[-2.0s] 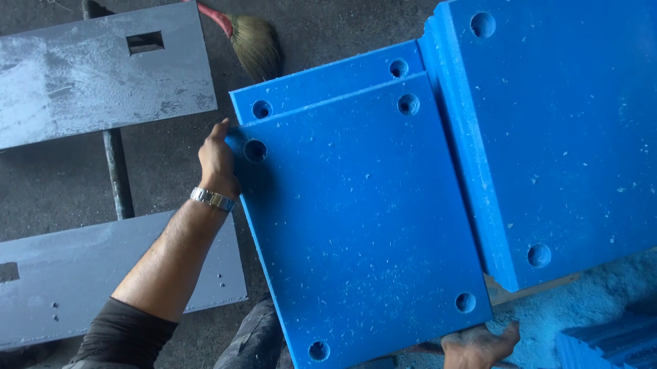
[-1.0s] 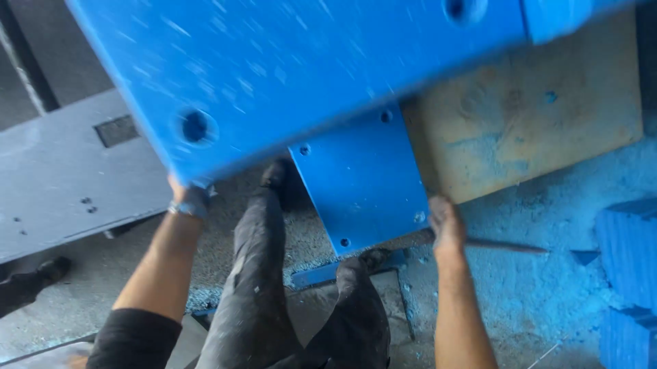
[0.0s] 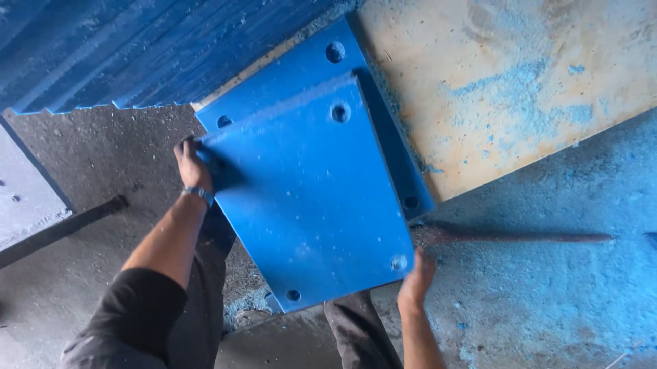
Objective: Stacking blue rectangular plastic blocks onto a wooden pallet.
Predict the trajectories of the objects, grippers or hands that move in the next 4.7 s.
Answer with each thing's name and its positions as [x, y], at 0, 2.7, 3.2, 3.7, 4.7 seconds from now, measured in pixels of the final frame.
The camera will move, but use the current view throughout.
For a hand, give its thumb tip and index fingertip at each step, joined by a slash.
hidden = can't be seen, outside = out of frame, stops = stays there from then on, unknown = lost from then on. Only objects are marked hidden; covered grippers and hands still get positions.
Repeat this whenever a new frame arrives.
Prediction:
left hand: [188, 141]/[190, 135] outside outside outside unknown

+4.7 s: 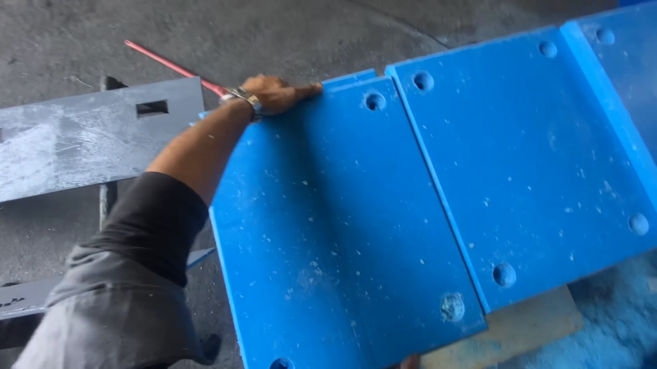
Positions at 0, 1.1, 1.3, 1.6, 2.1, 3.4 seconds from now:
blue plastic block with four corner holes: [344, 220] [342, 214] [341, 210] [345, 240] [357, 280] hidden
blue plastic block with four corner holes: hidden outside outside outside outside [363, 339]
left hand: [316, 91]/[293, 99] [308, 82]/[299, 75] [309, 87]/[290, 87] [322, 254]/[324, 213] outside/[231, 344] outside
right hand: [410, 336]/[412, 319] [404, 339]/[404, 315] [406, 345]/[416, 326] [444, 364]/[434, 329] [456, 305]/[436, 282] outside

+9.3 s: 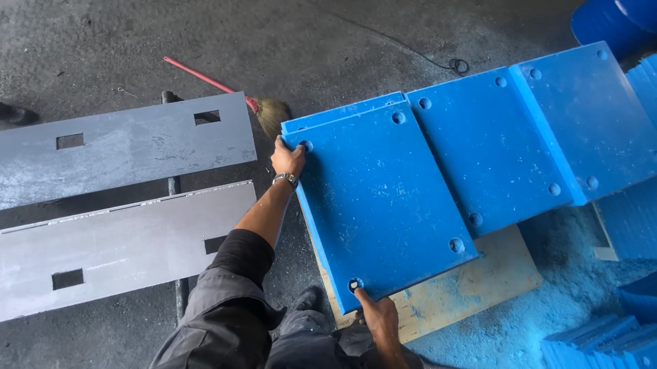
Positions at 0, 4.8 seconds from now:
left hand: [300, 147]/[277, 135] [622, 234]/[599, 231]
right hand: [357, 289]/[361, 306] outside

